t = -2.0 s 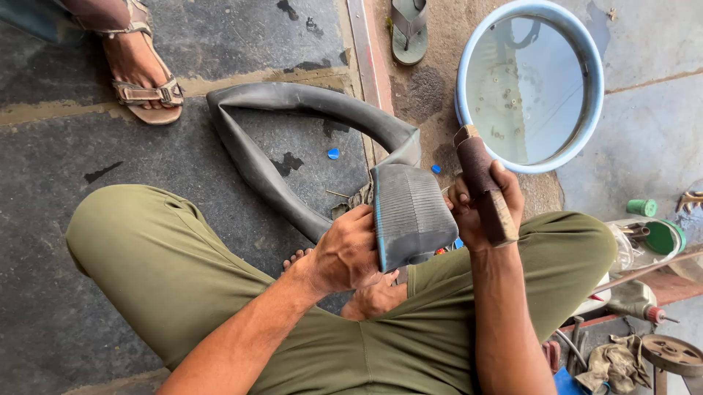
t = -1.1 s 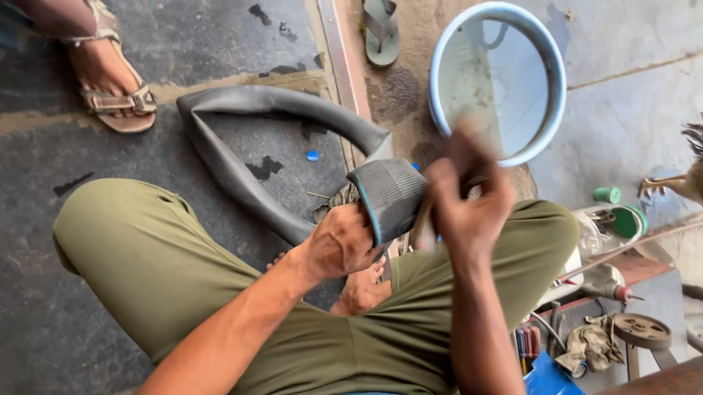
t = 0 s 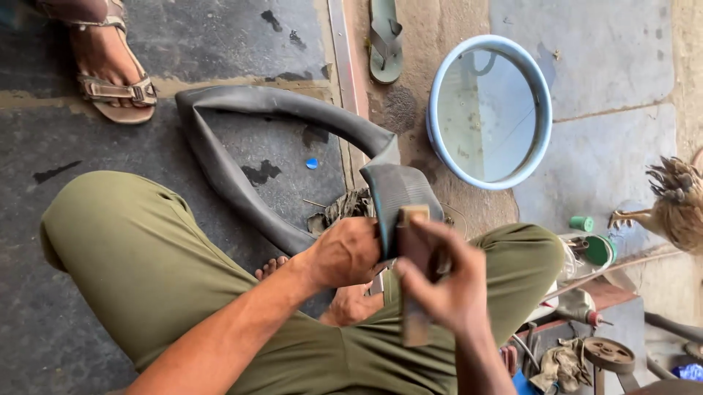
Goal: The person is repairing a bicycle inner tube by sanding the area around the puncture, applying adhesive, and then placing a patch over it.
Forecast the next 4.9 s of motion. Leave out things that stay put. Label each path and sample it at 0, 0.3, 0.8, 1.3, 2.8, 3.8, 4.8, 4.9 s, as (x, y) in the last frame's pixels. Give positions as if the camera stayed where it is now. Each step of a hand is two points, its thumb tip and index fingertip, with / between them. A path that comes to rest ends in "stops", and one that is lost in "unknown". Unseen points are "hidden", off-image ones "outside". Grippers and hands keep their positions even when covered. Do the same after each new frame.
black rubber inner tube: (319, 112) (316, 112) (315, 116) (309, 109) (321, 118) (327, 112) (329, 112) (334, 122)
wooden sanding block with sandpaper: (415, 272) (477, 245) (411, 271) (417, 200) (423, 257) (481, 242) (456, 203) (489, 223)
left hand: (387, 260)/(384, 252) (387, 255)/(378, 251) (389, 252)/(387, 249) (393, 253)/(387, 241) (398, 244)/(396, 237) (399, 240)/(406, 230) (400, 248)/(388, 241) (401, 254)/(392, 246)
right hand: (425, 241)/(451, 211) (471, 230)/(499, 209) (396, 259)/(400, 216) (403, 189)/(419, 158) (419, 228)/(426, 203) (472, 231)/(503, 210) (452, 195)/(480, 176) (480, 213)/(516, 199)

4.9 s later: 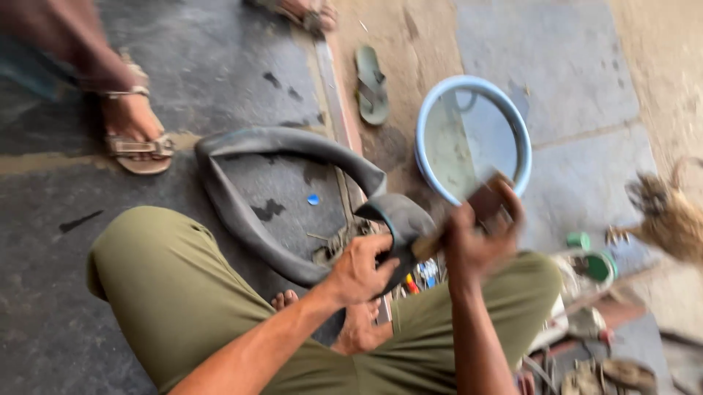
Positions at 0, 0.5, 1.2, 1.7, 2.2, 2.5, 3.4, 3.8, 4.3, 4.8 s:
black rubber inner tube: (321, 147) (325, 143) (322, 135) (326, 135) (340, 133) (346, 128) (336, 128) (325, 115) (333, 125) (333, 127)
wooden sanding block with sandpaper: (466, 217) (408, 278) (437, 245) (452, 204) hidden hidden hidden hidden hidden hidden
black printed repair patch: hidden hidden hidden hidden hidden hidden (438, 255) (463, 186) (424, 243) (412, 237)
left hand: (394, 259)/(385, 253) (397, 264)/(390, 251) (393, 260)/(384, 219) (373, 233)/(376, 202) (357, 195)/(362, 180) (345, 195)/(353, 186) (337, 196)/(366, 205) (372, 211)/(391, 219) (390, 222)/(403, 228) (407, 247)/(404, 232)
right hand: (457, 209)/(486, 194) (407, 251)/(414, 222) (457, 209)/(481, 197) (456, 186)/(484, 175) (382, 230)/(388, 217) (442, 249)/(440, 250) (433, 248)/(436, 252) (476, 179)/(475, 179) (427, 243)/(443, 232) (423, 235)/(428, 235)

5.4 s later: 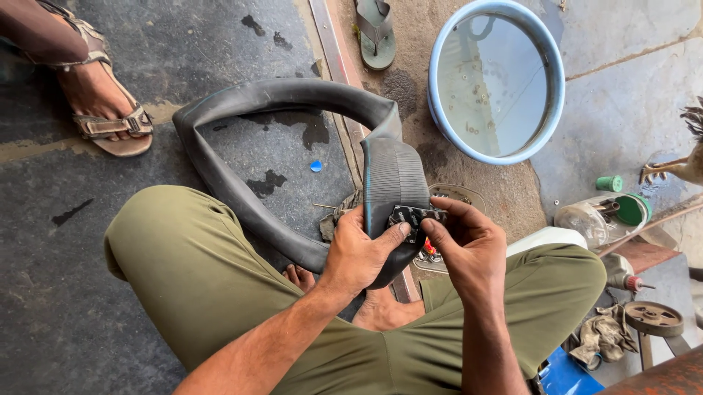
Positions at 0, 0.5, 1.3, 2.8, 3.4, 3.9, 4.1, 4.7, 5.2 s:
black printed repair patch: (415, 218) (411, 217) (386, 199) (426, 202) (394, 191) (402, 200) (410, 206) (401, 217) (402, 210)
large metal scissors: hidden hidden hidden (546, 190) (399, 236) (407, 230) (412, 228) (404, 242) (403, 236)
left hand: (407, 226)/(407, 218) (410, 226)/(387, 200) (383, 196)/(387, 193) (422, 199)/(425, 195) (389, 189)/(385, 170) (403, 201)/(402, 189) (412, 205)/(408, 187) (366, 162)/(427, 174) (368, 154)/(423, 188)
right hand: (427, 221)/(433, 202) (433, 221)/(434, 212) (489, 178)/(493, 177) (545, 236)/(545, 214) (395, 262)/(387, 257) (396, 262)/(397, 252) (403, 264)/(401, 250) (396, 272)/(395, 261) (393, 270)/(395, 262)

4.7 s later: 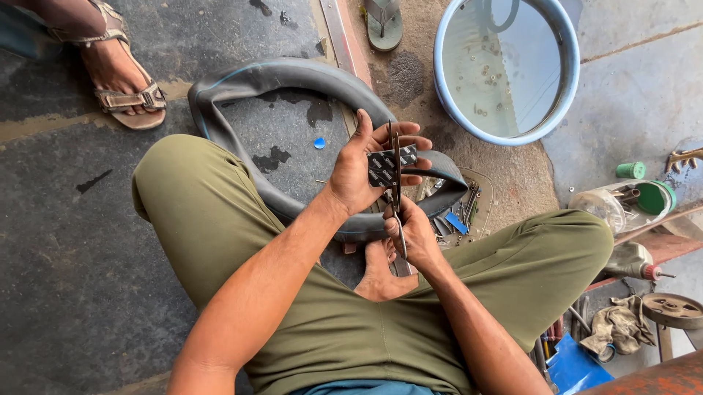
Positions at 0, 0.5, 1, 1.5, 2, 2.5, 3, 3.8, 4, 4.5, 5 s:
black printed repair patch: (389, 166) (389, 158) (382, 155) (389, 163) (391, 168) (393, 152) (379, 146) (411, 167) (407, 157) (386, 137) (385, 135)
large metal scissors: (397, 197) (396, 193) (392, 194) (398, 192) (408, 188) (423, 185) (436, 183) (518, 182) (496, 179) (425, 182) (428, 184)
left hand: (356, 111)/(414, 126) (357, 103)/(408, 138) (362, 104)/(404, 136) (383, 118)/(412, 146) (376, 116)/(417, 141) (399, 152)/(407, 125) (395, 143)/(383, 128) (421, 162)/(425, 151) (416, 152)/(419, 138) (404, 139)/(406, 123) (404, 136)/(391, 122)
right hand: (387, 222)/(389, 218) (385, 221)/(390, 221) (382, 225)/(386, 226) (386, 223)/(391, 225) (392, 212)/(393, 213) (410, 210)/(407, 213) (411, 202)/(416, 198) (495, 194)/(517, 203) (471, 185)/(474, 187) (407, 210)/(436, 204) (410, 207)/(441, 207)

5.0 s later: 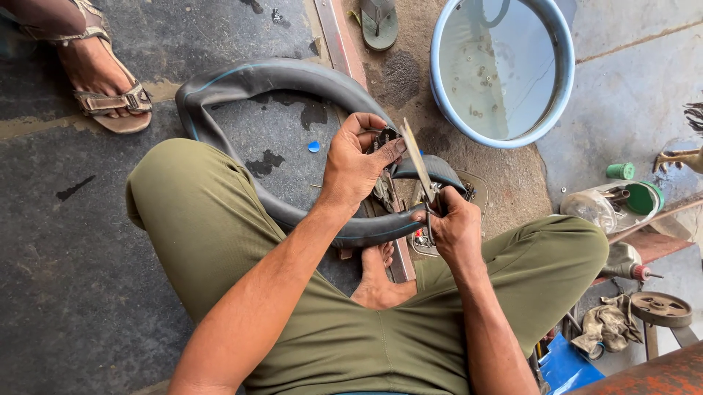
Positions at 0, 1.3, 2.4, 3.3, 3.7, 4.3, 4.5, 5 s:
black printed repair patch: (384, 142) (380, 127) (394, 133) (406, 147) (387, 147) (382, 145) (384, 145) (372, 133)
left hand: (404, 142)/(390, 127) (397, 136)/(387, 120) (404, 141)/(403, 119) (416, 157)/(417, 136) (397, 136)/(400, 127) (401, 147)/(396, 126) (400, 145)/(391, 129) (389, 135)/(385, 108)
right hand: (409, 212)/(440, 212) (410, 210)/(436, 213) (400, 224)/(403, 218) (402, 215)/(412, 210) (401, 211)/(422, 208) (400, 212)/(430, 210) stops

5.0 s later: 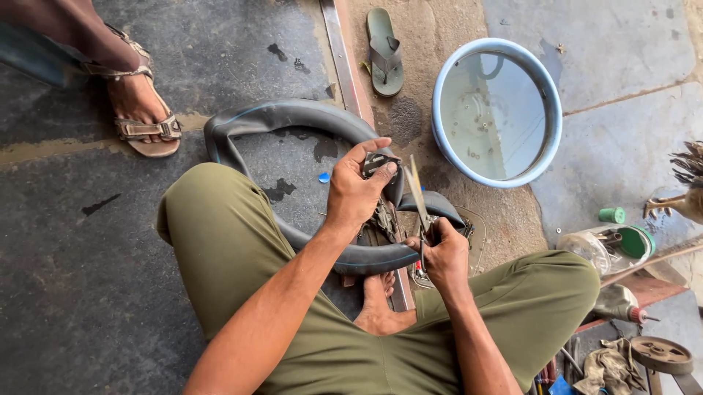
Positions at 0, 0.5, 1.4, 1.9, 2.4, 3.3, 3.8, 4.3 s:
black rubber inner tube: (336, 121) (336, 121) (336, 121) (336, 121) (336, 121) (348, 137) (360, 117) (357, 113)
black printed repair patch: (380, 165) (383, 171) (385, 170) (395, 177) (406, 197) (425, 204) (431, 223) (440, 201)
large metal scissors: (423, 214) (422, 217) (419, 217) (426, 217) (490, 215) hidden hidden hidden
left hand: (395, 166)/(392, 143) (402, 175)/(397, 157) (397, 169)/(400, 155) (407, 176)/(402, 162) (419, 201)/(417, 196) (421, 197)/(420, 196) (424, 209)/(424, 208) (412, 193)/(393, 172)
right hand: (408, 238)/(432, 239) (407, 240)/(433, 243) (403, 241)/(428, 242) (411, 238)/(430, 243) (432, 223)/(442, 232) (468, 219)/(461, 228) (476, 184)/(434, 181) (447, 200)/(443, 202)

